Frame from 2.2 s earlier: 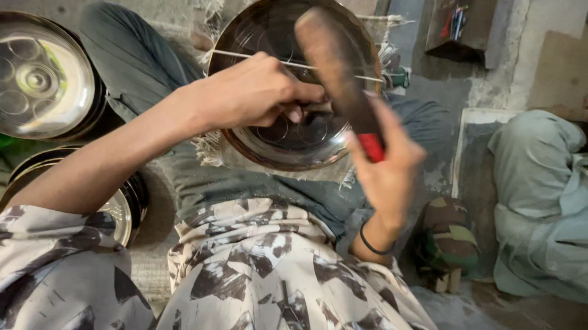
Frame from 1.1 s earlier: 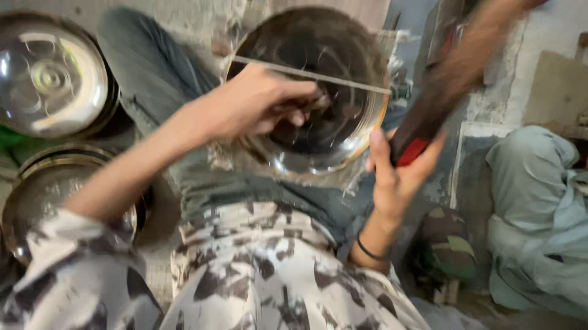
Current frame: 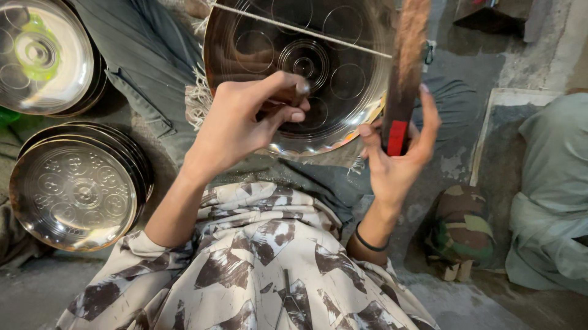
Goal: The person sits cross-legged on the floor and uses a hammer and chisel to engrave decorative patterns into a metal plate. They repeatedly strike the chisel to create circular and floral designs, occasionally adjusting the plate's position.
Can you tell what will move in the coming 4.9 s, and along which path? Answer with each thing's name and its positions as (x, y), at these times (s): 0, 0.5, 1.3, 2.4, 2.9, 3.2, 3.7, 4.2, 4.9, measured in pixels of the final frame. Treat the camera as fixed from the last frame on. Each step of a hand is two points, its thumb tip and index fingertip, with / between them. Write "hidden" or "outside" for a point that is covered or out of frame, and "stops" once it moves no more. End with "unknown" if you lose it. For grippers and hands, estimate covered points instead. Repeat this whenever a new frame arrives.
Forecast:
wooden mallet with red tape: (406, 69) (491, 67) (360, 56) (300, 82) (336, 53) (348, 44) (280, 55) (305, 43) (367, 54)
small metal chisel punch: (298, 92) (306, 93) (301, 97) hidden (282, 91) (279, 86) (281, 90) (279, 91) (297, 95)
left hand: (301, 115)/(305, 86) (293, 107)/(304, 88) (281, 114)/(295, 97) (276, 110)/(269, 93) (280, 106)/(282, 84) (274, 106)/(279, 85) (280, 110)/(277, 95) (274, 114)/(278, 96) (283, 117)/(291, 100)
right hand: (360, 129)/(423, 95) (402, 112)/(470, 81) (349, 101)/(371, 52) (367, 99)/(312, 57) (345, 119)/(374, 45) (355, 86)/(383, 20) (338, 84)/(319, 41) (322, 78)/(296, 16) (370, 115)/(375, 68)

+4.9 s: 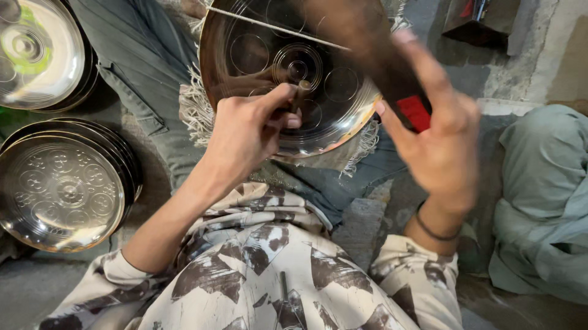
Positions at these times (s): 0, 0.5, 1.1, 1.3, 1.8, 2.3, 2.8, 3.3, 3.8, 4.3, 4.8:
wooden mallet with red tape: (377, 50) (357, 114) (357, 127) (354, 134) (438, 77) (360, 35) (316, 54) (397, 97) (372, 139) (417, 147) (370, 135)
small metal chisel punch: (299, 94) (324, 121) (325, 139) (322, 141) (290, 100) (276, 94) (297, 96) (329, 116) (333, 131) (335, 144) (334, 132)
left hand: (284, 117)/(293, 99) (296, 136)/(327, 114) (298, 145)/(325, 135) (301, 146)/(330, 138) (284, 120)/(289, 92) (279, 115)/(273, 93) (290, 118)/(297, 97) (296, 131)/(327, 109) (299, 134)/(320, 126) (311, 144)/(333, 139) (299, 138)/(342, 122)
right hand: (377, 116)/(387, 65) (370, 160)/(401, 119) (353, 168)/(405, 149) (343, 172)/(376, 146) (389, 118)/(449, 93) (340, 56)/(356, 7) (353, 99)/(321, 42) (384, 142)/(426, 102) (361, 165)/(398, 138) (366, 168)/(410, 150) (370, 159)/(408, 134)

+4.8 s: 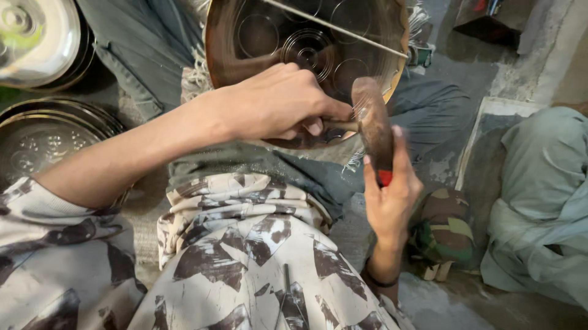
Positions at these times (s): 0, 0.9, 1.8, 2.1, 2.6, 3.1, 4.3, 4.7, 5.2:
wooden mallet with red tape: (375, 130) (388, 124) (372, 106) (425, 56) (419, 39) (423, 15) (347, 49) (358, 68) (391, 51)
small metal chisel punch: (340, 126) (331, 97) (328, 107) (323, 87) (286, 72) (281, 76) (313, 88) (303, 93) (269, 84)
left hand: (303, 130)/(348, 115) (302, 106)/(332, 91) (287, 115)/(338, 97) (295, 104)/(322, 77) (290, 95)/(280, 77) (285, 94)/(274, 86) (281, 112)/(308, 89) (292, 104)/(304, 87) (271, 103)/(269, 83)
right hand: (374, 155)/(414, 130) (363, 156)/(403, 130) (379, 141)/(411, 105) (389, 112)/(415, 63) (373, 84)/(446, 31) (384, 37)/outside (365, 96)/(371, 31) (359, 113)/(398, 74) (362, 94)/(411, 51)

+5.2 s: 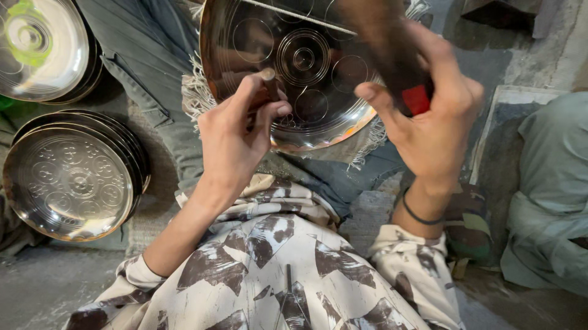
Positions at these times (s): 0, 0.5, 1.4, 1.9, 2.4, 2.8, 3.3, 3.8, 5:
wooden mallet with red tape: (390, 44) (307, 30) (398, 122) (355, 133) (413, 85) (387, 43) (236, 26) (228, 26) (418, 93)
small metal chisel punch: (270, 84) (280, 83) (327, 123) (322, 127) (322, 109) (302, 91) (272, 84) (248, 88) (333, 108)
left hand: (274, 103)/(270, 83) (277, 101)/(278, 81) (294, 125)/(321, 117) (301, 127)/(326, 121) (282, 119)/(321, 100) (279, 107)/(297, 87) (275, 103)/(266, 90) (269, 105)/(259, 81) (299, 113)/(337, 99)
right hand: (364, 89)/(412, 42) (357, 84)/(331, 13) (363, 148)/(414, 123) (360, 155)/(391, 134) (381, 134)/(415, 85) (365, 94)/(379, 38) (332, 78)/(264, 28) (319, 65)/outside (372, 133)/(407, 95)

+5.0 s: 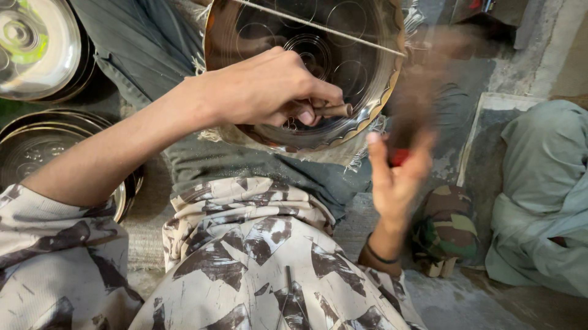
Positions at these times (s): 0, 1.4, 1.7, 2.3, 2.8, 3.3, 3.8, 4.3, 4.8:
wooden mallet with red tape: (415, 99) (291, 53) (339, 26) (340, 26) (258, 44) (492, 71) (432, 102) (364, 78) (400, 56)
small metal chisel punch: (332, 112) (274, 87) (272, 80) (273, 84) (289, 91) (311, 70) (341, 104) (333, 102) (315, 82)
left hand: (298, 116)/(336, 103) (275, 97)/(271, 89) (278, 94)/(267, 91) (280, 97)/(268, 90) (286, 104)/(288, 90) (297, 89)/(311, 62) (298, 105)/(338, 99) (308, 108)/(341, 92) (278, 106)/(311, 78)
right hand: (370, 137)/(405, 101) (366, 86)/(335, 26) (368, 59)/outside (379, 55)/(372, 6) (361, 70)/(312, 21) (396, 112)/(480, 78) (378, 136)/(452, 116) (378, 122)/(421, 77) (372, 106)/(399, 52)

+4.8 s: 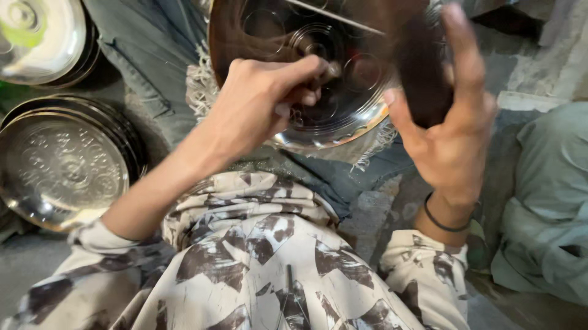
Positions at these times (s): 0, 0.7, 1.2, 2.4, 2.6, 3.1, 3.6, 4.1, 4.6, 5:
wooden mallet with red tape: (418, 50) (350, 33) (379, 30) (352, 51) (540, 68) (448, 63) (460, 84) (462, 86) (425, 83) (441, 46)
small metal chisel punch: (325, 75) (292, 72) (287, 77) (315, 75) (319, 75) (335, 88) (345, 71) (357, 87) (355, 85) (341, 59)
left hand: (285, 100)/(321, 71) (293, 87)/(289, 73) (284, 88)/(285, 71) (297, 91)/(315, 73) (289, 94)/(310, 78) (290, 109)/(327, 83) (324, 90)/(350, 62) (330, 89)/(357, 76) (324, 86)/(358, 74) (309, 75)/(342, 51)
right hand: (385, 103)/(417, 46) (380, 80)/(406, 11) (404, 81)/(350, 21) (404, 112)/(415, 60) (429, 105)/(574, 40) (390, 119)/(396, 70) (396, 128)/(466, 104) (396, 122)/(471, 108) (394, 120)/(457, 97) (404, 89)/(446, 45)

